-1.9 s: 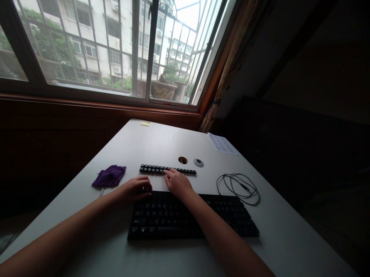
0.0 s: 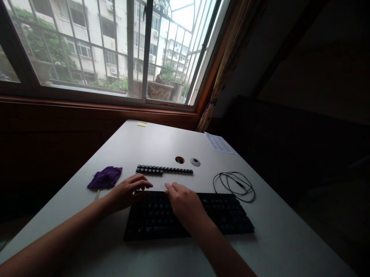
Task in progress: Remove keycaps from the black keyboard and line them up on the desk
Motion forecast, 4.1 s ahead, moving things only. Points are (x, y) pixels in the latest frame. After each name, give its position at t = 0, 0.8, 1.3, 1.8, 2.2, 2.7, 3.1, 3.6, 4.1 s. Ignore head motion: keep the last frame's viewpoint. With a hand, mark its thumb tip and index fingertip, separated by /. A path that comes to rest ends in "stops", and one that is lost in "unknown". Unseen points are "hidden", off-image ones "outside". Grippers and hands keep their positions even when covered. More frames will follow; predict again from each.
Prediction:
black-handled wire keycap puller: (172, 191) (164, 201) (165, 201) (172, 195) (186, 188) (185, 189) (182, 189) (178, 190) (178, 188)
left hand: (147, 192)/(152, 189) (148, 203)/(154, 201) (148, 201)/(153, 200) (150, 199)/(154, 199) (151, 203)/(156, 201) stops
right hand: (169, 192)/(165, 186) (161, 202)/(163, 206) (161, 205)/(161, 203) (176, 197)/(174, 194) (183, 183)/(186, 188) (183, 185)/(187, 189) (180, 186)/(186, 191) (174, 188)/(179, 193) (176, 189)/(178, 199)

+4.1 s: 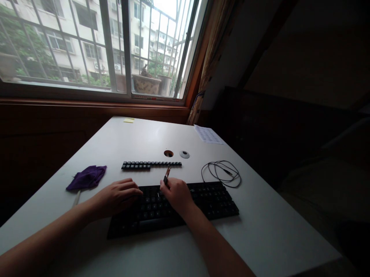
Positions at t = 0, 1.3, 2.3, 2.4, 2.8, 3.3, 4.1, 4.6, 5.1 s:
black-handled wire keycap puller: (165, 181) (159, 183) (155, 189) (154, 190) (154, 189) (154, 189) (157, 179) (169, 170) (164, 175)
black keycap: (159, 197) (144, 184) (138, 191) (138, 191) (135, 185) (134, 182) (135, 181) (136, 181) (137, 185)
left hand: (136, 197)/(143, 197) (138, 193)/(139, 185) (135, 194)/(140, 188) (135, 193)/(139, 186) (132, 188)/(134, 182) (130, 179)/(132, 179) (133, 181)/(134, 177) (132, 181)/(133, 178) (133, 186)/(134, 184)
right hand: (162, 182)/(166, 191) (153, 183)/(151, 195) (149, 192)/(146, 202) (148, 194)/(145, 202) (148, 193)/(146, 202) (148, 193)/(149, 203) (156, 185)/(161, 182) (168, 177)/(167, 168) (163, 179)/(159, 168)

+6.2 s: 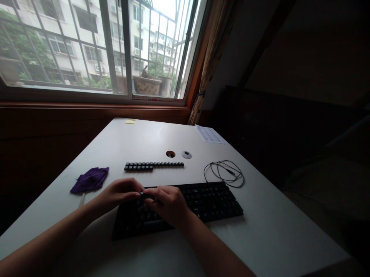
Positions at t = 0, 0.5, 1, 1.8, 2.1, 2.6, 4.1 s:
black-handled wire keycap puller: (156, 197) (156, 187) (166, 172) (167, 179) (166, 178) (164, 173) (163, 174)
black keycap: (142, 194) (148, 189) (160, 174) (158, 173) (158, 173) (155, 169) (155, 168)
right hand: (147, 201)/(145, 193) (156, 192)/(153, 184) (161, 176)/(160, 172) (167, 181)/(159, 172) (166, 181)/(158, 172) (163, 177)/(156, 167) (162, 177)/(155, 166)

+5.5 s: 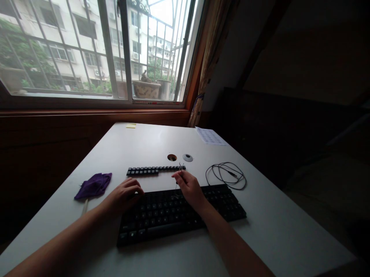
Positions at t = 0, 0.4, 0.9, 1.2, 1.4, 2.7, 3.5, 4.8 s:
right hand: (176, 175)/(173, 178) (175, 179)/(176, 185) (175, 180)/(178, 189) (174, 182)/(178, 189) (174, 182)/(175, 185) (182, 175)/(179, 179) (180, 178)/(176, 179) (178, 183)/(176, 186)

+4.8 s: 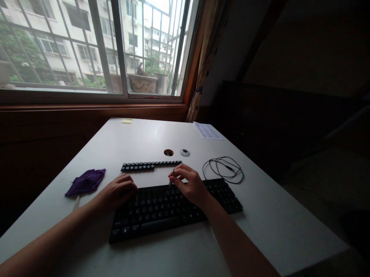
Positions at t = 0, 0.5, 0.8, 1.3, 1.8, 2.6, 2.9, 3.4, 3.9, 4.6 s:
right hand: (172, 178)/(170, 181) (171, 178)/(172, 178) (170, 175)/(171, 179) (170, 178)/(171, 180) (172, 174)/(172, 178) (173, 175)/(173, 178) (173, 175)/(173, 178) (174, 173)/(173, 177) (174, 171)/(174, 174) (169, 177)/(167, 178)

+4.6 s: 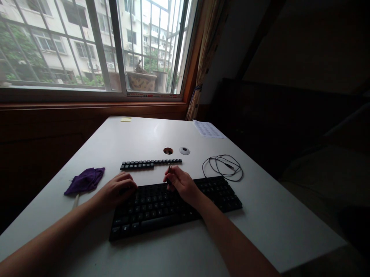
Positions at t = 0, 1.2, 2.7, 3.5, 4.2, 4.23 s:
black-handled wire keycap puller: (169, 179) (169, 182) (153, 182) (151, 183) (158, 180) (158, 179)
black keycap: (167, 195) (167, 195) (138, 188) (133, 182) (128, 181) (128, 181)
left hand: (134, 189)/(136, 191) (134, 188)/(137, 190) (137, 191)/(140, 187) (135, 187)/(135, 183) (133, 183)/(136, 179) (133, 184)/(136, 179)
right hand: (168, 175)/(166, 176) (168, 182)/(167, 181) (159, 184)/(160, 179) (157, 188)/(160, 184) (163, 179)/(166, 168) (163, 179)/(167, 167)

